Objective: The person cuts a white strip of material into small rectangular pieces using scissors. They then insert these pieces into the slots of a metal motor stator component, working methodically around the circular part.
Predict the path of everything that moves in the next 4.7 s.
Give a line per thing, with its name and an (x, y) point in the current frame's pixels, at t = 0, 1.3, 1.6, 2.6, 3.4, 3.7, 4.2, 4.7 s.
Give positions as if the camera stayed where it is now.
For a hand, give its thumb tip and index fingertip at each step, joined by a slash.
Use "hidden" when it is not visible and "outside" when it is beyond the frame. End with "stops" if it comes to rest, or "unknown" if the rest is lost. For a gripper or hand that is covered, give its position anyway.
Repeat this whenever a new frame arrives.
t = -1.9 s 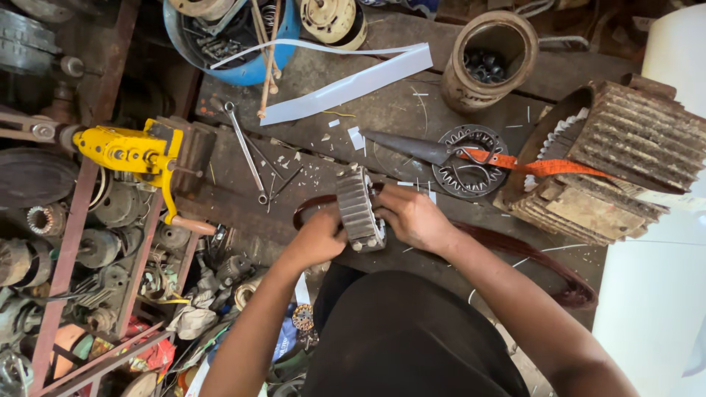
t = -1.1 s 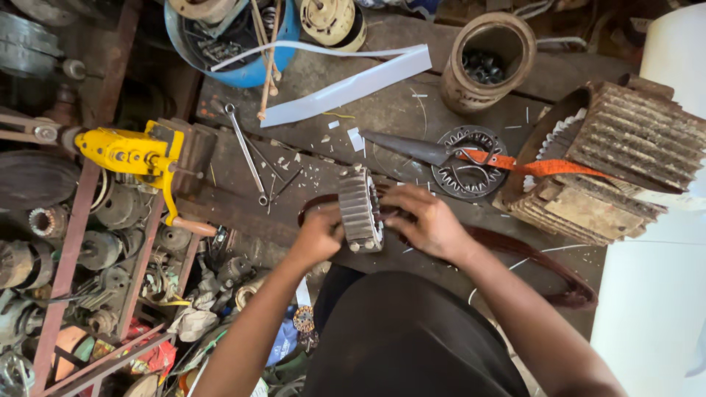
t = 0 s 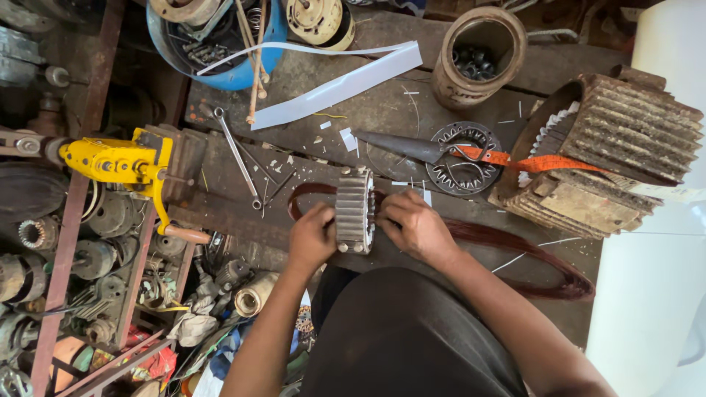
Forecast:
small ribbed metal motor stator: (354, 212) (350, 222) (359, 222) (376, 206) (367, 205) (365, 209) (362, 230) (361, 227)
small copper wire coil: (314, 194) (310, 196) (312, 199) (351, 207) (342, 201) (344, 209) (381, 218) (383, 220)
left hand: (335, 222)/(339, 213) (324, 238)/(339, 229) (331, 241)/(341, 227) (352, 218)/(308, 181) (350, 204)/(340, 193) (350, 203)/(343, 197) (350, 232)/(346, 227) (339, 229)/(339, 219)
right hand: (382, 225)/(381, 218) (383, 229)/(373, 220) (388, 237)/(378, 223) (402, 239)/(371, 212) (390, 207)/(388, 209) (379, 205)/(385, 182) (381, 225)/(379, 214) (377, 222)/(380, 210)

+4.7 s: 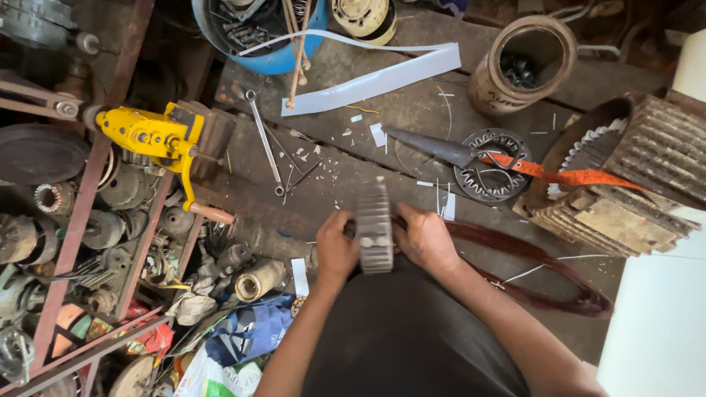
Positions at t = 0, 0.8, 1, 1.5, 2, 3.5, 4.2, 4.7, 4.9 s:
small ribbed metal motor stator: (374, 227) (369, 231) (375, 228) (369, 230) (368, 228) (371, 221) (373, 216) (358, 217) (359, 216)
small copper wire coil: (397, 223) (393, 229) (398, 227) (392, 226) (390, 227) (395, 230) (396, 222) (376, 218) (378, 218)
left hand: (351, 228)/(352, 217) (361, 231)/(352, 227) (360, 230)/(352, 224) (359, 230)/(352, 224) (360, 222)/(356, 217) (363, 228)/(356, 222) (368, 224)/(368, 209) (357, 223)/(352, 213) (354, 224)/(348, 211)
right hand: (391, 224)/(395, 212) (395, 226)/(398, 216) (392, 224)/(401, 218) (393, 223)/(404, 213) (389, 217)/(395, 220) (400, 215)/(399, 212) (399, 212)/(401, 202) (385, 209)/(385, 206) (390, 215)/(388, 208)

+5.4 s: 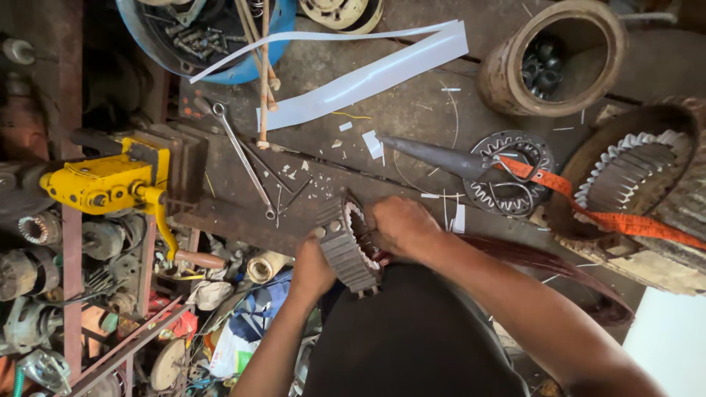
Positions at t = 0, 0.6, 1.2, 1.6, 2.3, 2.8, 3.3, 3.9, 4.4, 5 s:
small ribbed metal motor stator: (350, 245) (349, 246) (344, 246) (334, 249) (325, 247) (348, 237) (347, 242) (350, 237) (355, 237) (354, 232)
small copper wire coil: (370, 243) (368, 245) (366, 248) (356, 255) (347, 244) (368, 218) (370, 238) (370, 237) (373, 228) (370, 225)
left hand: (348, 249)/(344, 236) (346, 255)/(341, 243) (346, 253)/(341, 236) (339, 261)/(338, 244) (329, 233)/(316, 213) (343, 210)/(320, 189) (346, 213)/(319, 193) (349, 219)/(334, 186) (352, 217)/(335, 190) (358, 217)/(338, 189)
right hand: (378, 237)/(378, 229) (377, 236)/(376, 227) (374, 241)/(368, 233) (358, 239)/(364, 228) (349, 243)/(349, 237) (365, 213)/(364, 201) (378, 220)/(381, 212) (368, 215)/(370, 207) (377, 211)/(379, 201) (376, 210)/(373, 204)

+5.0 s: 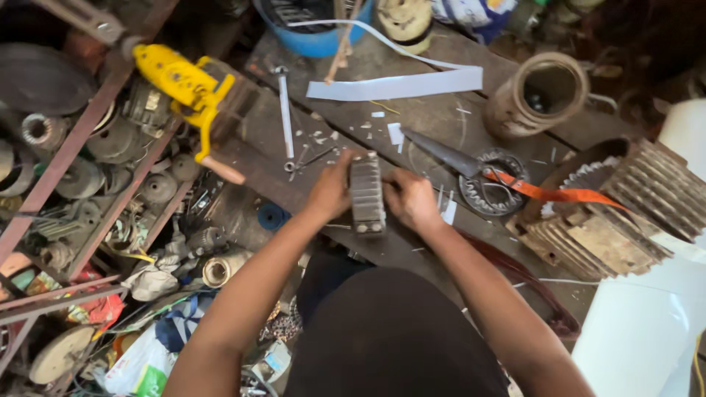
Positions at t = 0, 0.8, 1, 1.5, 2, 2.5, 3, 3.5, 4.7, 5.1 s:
small ribbed metal motor stator: (366, 194) (326, 193) (319, 191) (330, 197) (321, 200) (333, 207) (346, 208) stops
large dark metal scissors: (468, 165) (468, 165) (468, 165) (468, 165) (468, 165) (468, 165) (483, 156) (478, 175) (456, 204) (443, 208)
small white rectangular insulation piece: (395, 133) (395, 133) (395, 133) (395, 133) (395, 133) (395, 133) (395, 133) (395, 133) (415, 97) (430, 110)
small copper wire coil: (367, 182) (298, 192) (290, 192) (302, 201) (295, 201) (300, 214) (333, 200) stops
left hand: (368, 190)/(360, 158) (369, 179)/(377, 148) (369, 179)/(377, 152) (369, 184)/(382, 156) (365, 178)/(384, 148) (368, 185)/(372, 169) (320, 105)/(316, 83) (360, 118)/(360, 104) (412, 102)/(419, 88) (430, 106)/(428, 87)
right hand: (386, 185)/(385, 180) (403, 190)/(410, 184) (402, 191)/(408, 180) (420, 193)/(428, 193) (408, 192)/(418, 187) (483, 184)/(494, 175) (512, 180)/(514, 153) (493, 209)/(500, 170) (479, 244)/(440, 194) (446, 248)/(429, 194)

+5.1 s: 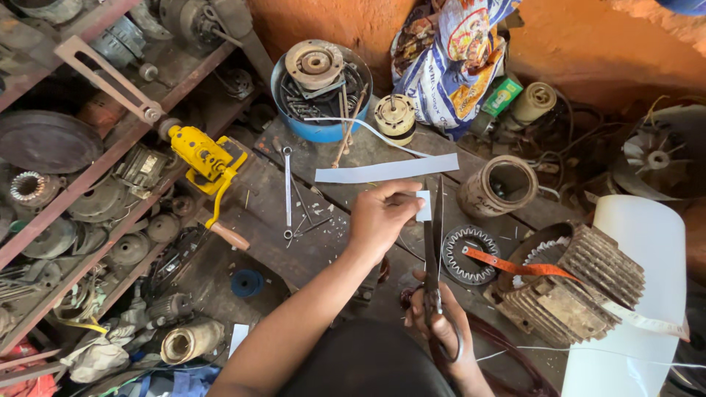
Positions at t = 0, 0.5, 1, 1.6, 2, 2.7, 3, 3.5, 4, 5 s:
small ribbed metal motor stator: (367, 285) (367, 285) (367, 285) hidden hidden (368, 270) (366, 258) stops
large dark metal scissors: (432, 285) (432, 284) (458, 241) (455, 246) stops
small white rectangular insulation piece: (424, 205) (423, 210) (401, 219) (420, 263) (422, 275) (383, 255) (385, 256) (386, 258) (387, 264) hidden
left hand: (423, 202)/(421, 188) (422, 207)/(422, 195) (399, 217)/(404, 201) (418, 264)/(417, 258) (420, 272)/(416, 266) (387, 236)/(381, 221) (393, 219)/(384, 212) (398, 217)/(389, 216) stops
right hand: (440, 319)/(418, 272) (416, 317)/(420, 279) (455, 267)/(472, 248) (428, 271)/(433, 256) (429, 282)/(431, 274) (392, 259)/(393, 251) (388, 257)/(389, 250) (377, 257)/(385, 249) (378, 260)/(388, 255) (386, 260)/(388, 254)

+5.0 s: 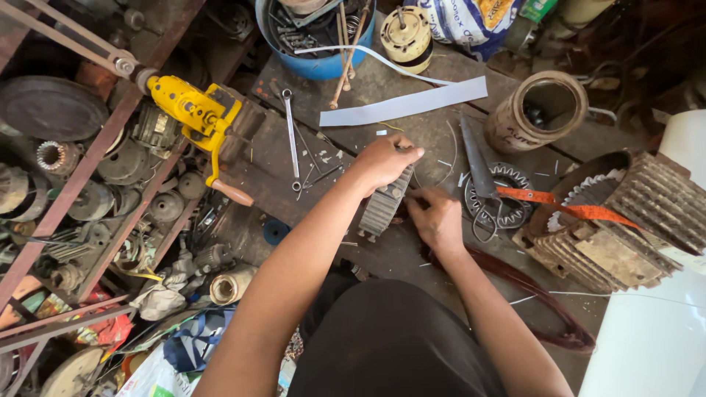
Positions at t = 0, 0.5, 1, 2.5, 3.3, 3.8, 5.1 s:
small ribbed metal motor stator: (385, 198) (385, 199) (380, 197) (365, 212) (365, 217) (357, 227) (370, 227)
small copper wire coil: hidden hidden (408, 205) (395, 220) (393, 215) (387, 218) (407, 211)
left hand: (422, 152)/(411, 153) (419, 154)/(409, 153) (411, 157)/(409, 153) (341, 224)/(348, 217) (344, 226)/(356, 214) (346, 220)/(359, 212) (346, 238)/(350, 221)
right hand: (411, 201)/(413, 194) (406, 199)/(407, 191) (403, 197)/(403, 195) (386, 235)/(387, 218) (385, 227)/(382, 220) (379, 233)/(379, 224) (395, 236)/(392, 227)

